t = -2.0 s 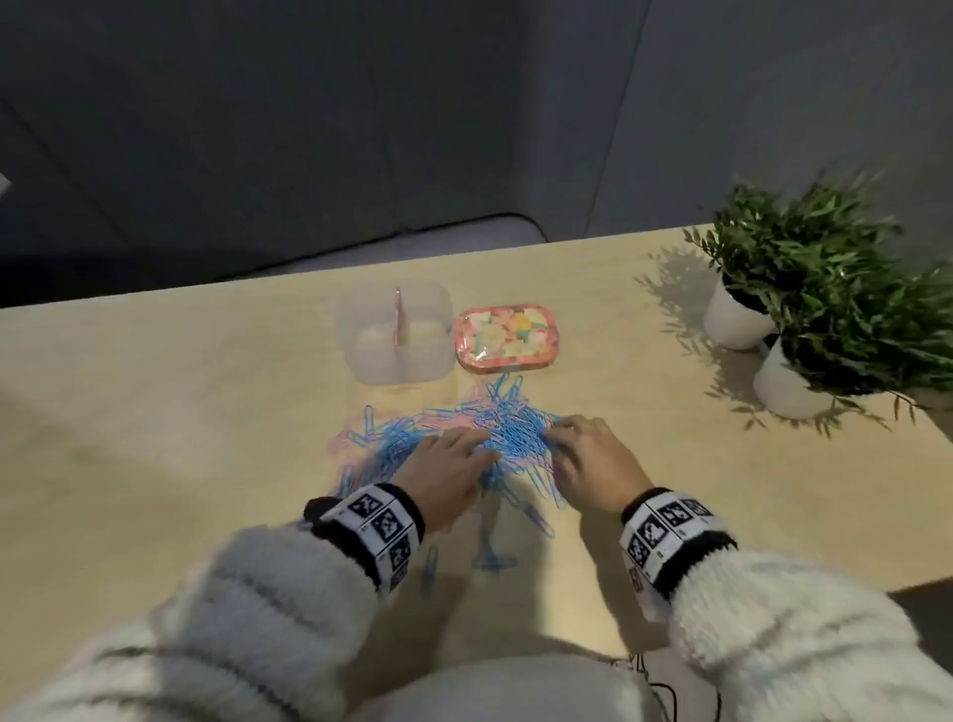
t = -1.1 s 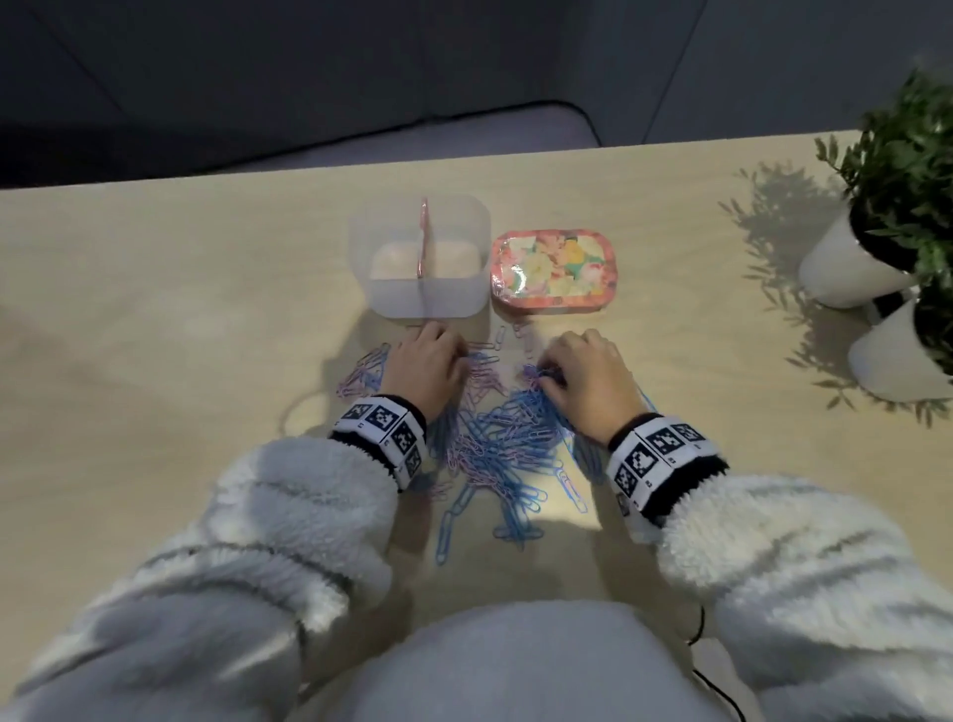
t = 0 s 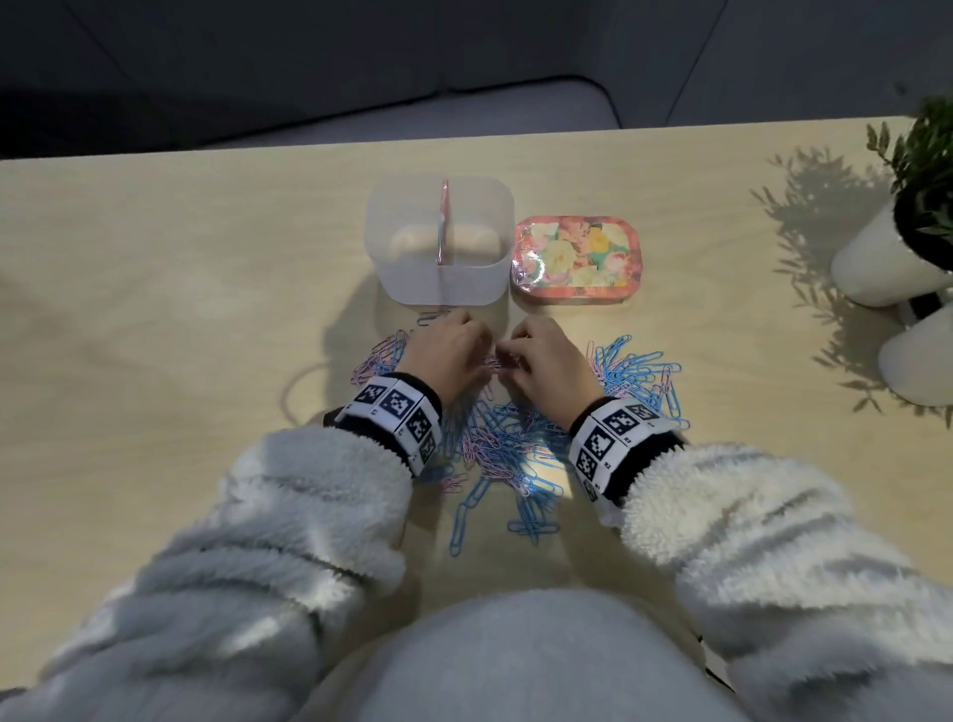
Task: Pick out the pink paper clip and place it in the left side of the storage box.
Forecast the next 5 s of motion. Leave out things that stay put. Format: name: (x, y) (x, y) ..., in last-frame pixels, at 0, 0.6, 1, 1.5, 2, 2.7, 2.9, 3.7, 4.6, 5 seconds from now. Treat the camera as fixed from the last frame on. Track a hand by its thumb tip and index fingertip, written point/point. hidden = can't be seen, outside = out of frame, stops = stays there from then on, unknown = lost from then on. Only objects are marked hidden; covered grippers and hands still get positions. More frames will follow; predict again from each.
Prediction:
bunch of pink paper clips: (494, 360) (469, 266) (413, 246) (413, 246) (413, 246) (413, 246) (413, 246) (413, 246) (413, 246) hidden
small bunch of pink paper clips: hidden hidden hidden hidden hidden hidden hidden (484, 368) (482, 366) (429, 235)
left hand: (489, 371)/(484, 345) (463, 361)/(465, 356) (403, 302)/(406, 304) (405, 212)/(408, 227) (454, 371)/(437, 342) (377, 382)/(373, 361) (422, 398)/(425, 383) (424, 361)/(429, 355) (456, 371)/(454, 364) (444, 371)/(453, 360)
right hand: (504, 368)/(501, 357) (468, 277)/(476, 281) (416, 217)/(427, 221) (502, 317)/(486, 319) (489, 337)/(483, 337) (478, 353)/(457, 337) (490, 353)/(484, 350) (497, 366)/(505, 351) (495, 364)/(500, 366) (433, 238)/(441, 245)

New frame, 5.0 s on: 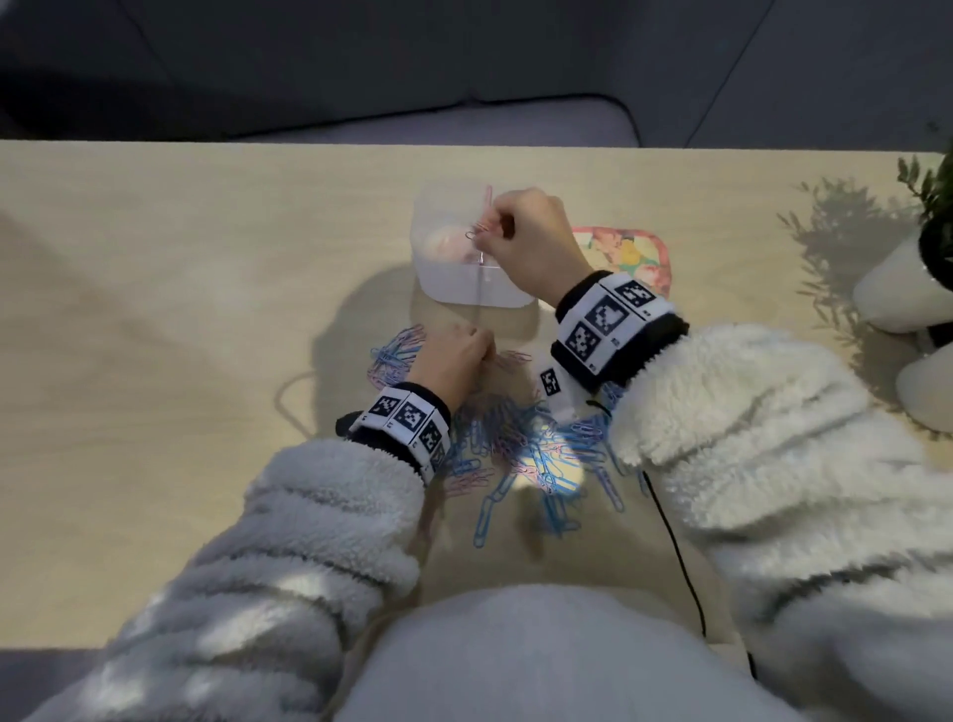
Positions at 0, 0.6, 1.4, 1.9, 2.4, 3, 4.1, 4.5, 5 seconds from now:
bunch of pink paper clips: hidden hidden (592, 362) (592, 362) (569, 357) (543, 357) (517, 274) (448, 246) hidden
left hand: (475, 368)/(483, 358) (440, 236)/(457, 247) (549, 414)/(557, 412) (478, 365)/(484, 353) (535, 382)/(519, 356) (515, 366)/(520, 347) (498, 366)/(495, 361) (461, 336)/(461, 336) (442, 221)/(447, 222)
right hand: (479, 238)/(486, 246) (554, 250)/(531, 252) (616, 370)/(604, 365) (560, 347)/(560, 343) (567, 367)/(570, 374) (543, 370)/(543, 359) (524, 275)/(515, 274) (467, 224)/(449, 226) (573, 314)/(549, 318)

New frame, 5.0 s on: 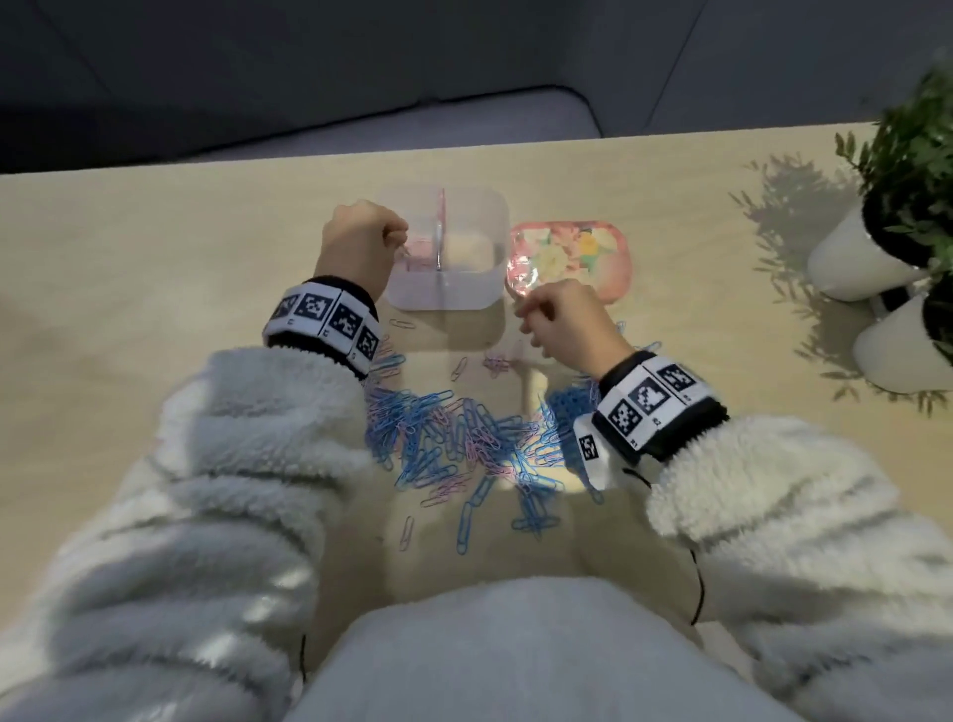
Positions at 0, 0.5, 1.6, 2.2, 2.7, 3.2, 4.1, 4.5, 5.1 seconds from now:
left hand: (395, 230)/(401, 230) (405, 328)/(407, 315) (455, 367)/(460, 358) (439, 368)/(446, 365) (404, 239)/(413, 251) (347, 366)/(344, 361) (348, 371)/(338, 375) (368, 369)/(361, 365) (322, 347)/(334, 345)
right hand: (536, 312)/(513, 317) (477, 354)/(506, 360) (500, 376)/(490, 374) (424, 234)/(416, 227) (452, 243)/(427, 243) (409, 380)/(407, 381) (392, 365)/(391, 358) (415, 379)/(415, 379) (474, 329)/(468, 339)

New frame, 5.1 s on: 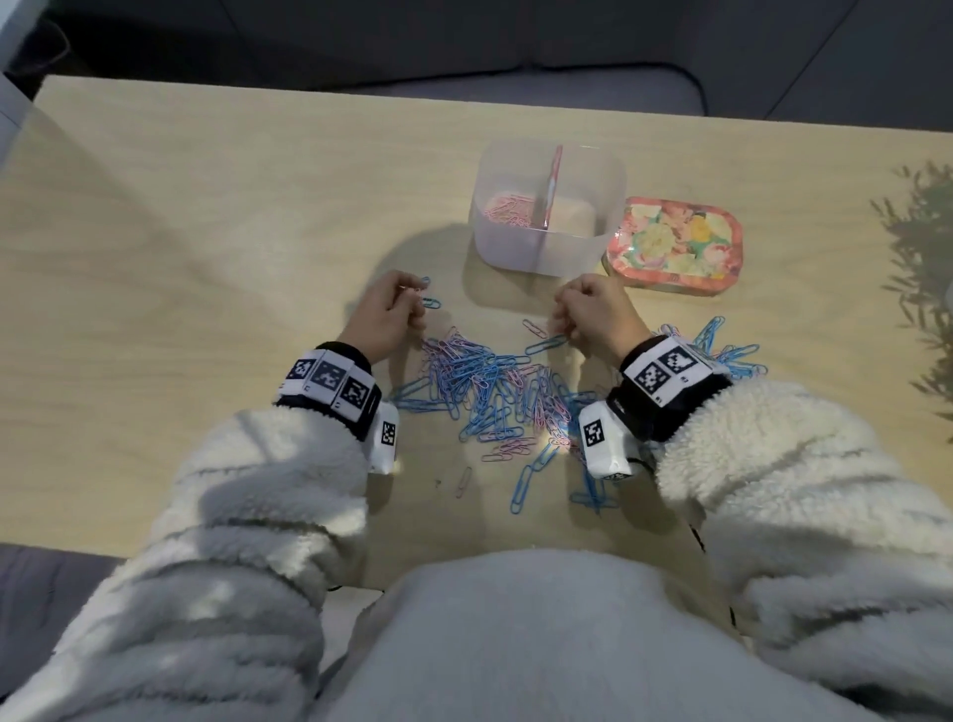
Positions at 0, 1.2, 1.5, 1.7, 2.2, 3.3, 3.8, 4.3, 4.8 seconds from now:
pink paper clip: hidden hidden hidden hidden (415, 357) (472, 216) hidden hidden hidden
left hand: (412, 289)/(424, 288) (441, 347)/(435, 333) (445, 347)/(438, 342) (421, 325)/(426, 324) (416, 369)/(411, 346) (464, 214)/(457, 214) (480, 195)/(497, 190) (435, 342)/(426, 343) (437, 337)/(426, 333)
right hand: (564, 296)/(558, 306) (492, 318)/(499, 311) (515, 322)/(515, 323) (517, 295)/(522, 298) (466, 328)/(444, 324) (523, 194)/(520, 128) (527, 231)/(509, 220) (465, 335)/(463, 333) (442, 303)/(449, 299)

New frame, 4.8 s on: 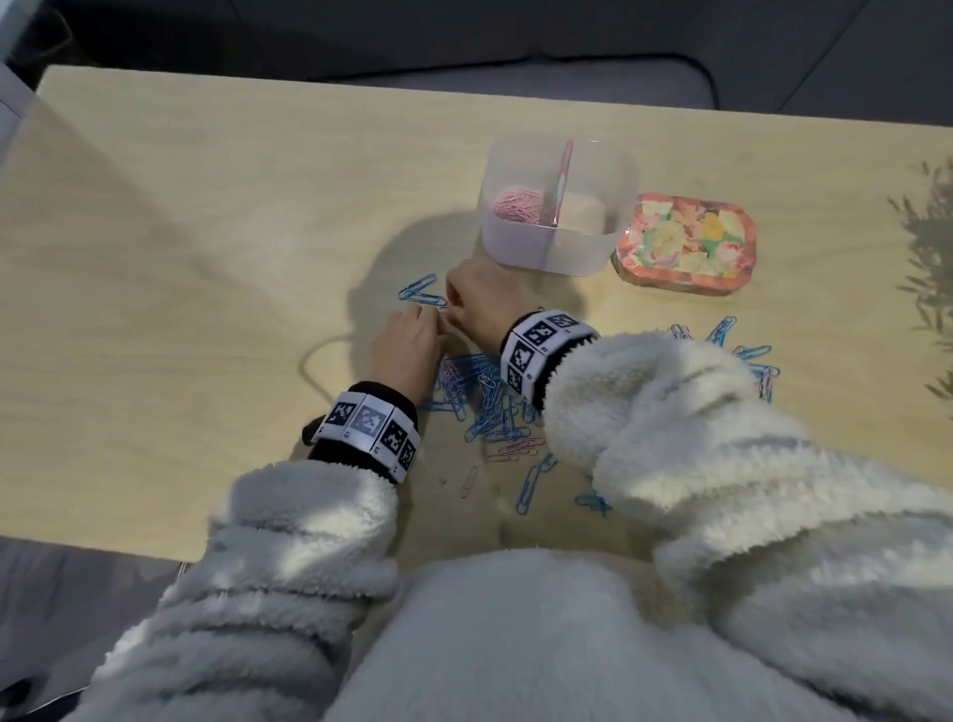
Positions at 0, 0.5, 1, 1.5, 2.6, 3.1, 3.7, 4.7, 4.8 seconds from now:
left hand: (442, 335)/(432, 331) (443, 312)/(441, 318) (443, 366)/(426, 370) (433, 361)/(427, 358) (435, 340)/(438, 335) (452, 343)/(442, 361) (448, 367)/(440, 364) (461, 375)/(451, 380) (462, 375)/(452, 379)
right hand: (448, 301)/(455, 297) (485, 322)/(482, 321) (495, 323)/(490, 334) (515, 326)/(516, 321) (501, 348)/(496, 337) (547, 291)/(529, 282) (470, 384)/(464, 382) (497, 329)/(504, 328) (506, 245)/(513, 244)

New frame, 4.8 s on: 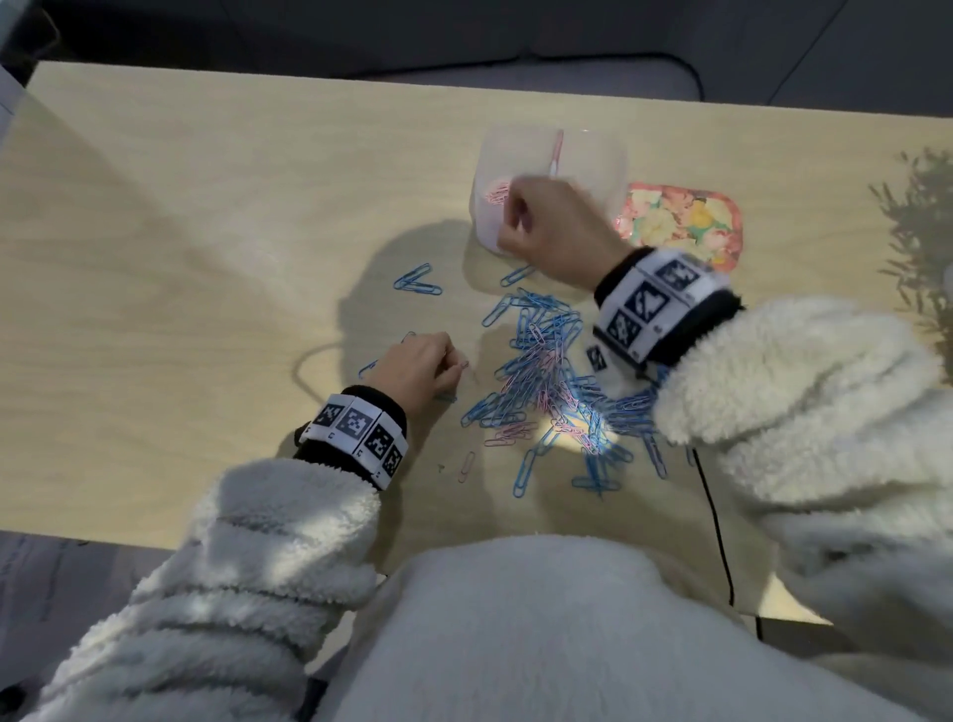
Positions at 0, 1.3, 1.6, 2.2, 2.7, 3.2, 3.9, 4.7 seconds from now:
left hand: (459, 362)/(448, 366) (510, 326)/(516, 316) (516, 348)/(509, 345) (520, 366)/(510, 364) (492, 358)/(481, 361) (534, 373)/(519, 368) (556, 367)/(542, 361) (507, 331)/(506, 342)
right hand: (500, 230)/(507, 229) (548, 342)/(527, 338) (569, 320)/(570, 323) (568, 362)/(558, 351) (606, 335)/(599, 336) (561, 341)/(572, 337) (562, 384)/(581, 385) (605, 352)/(596, 333)

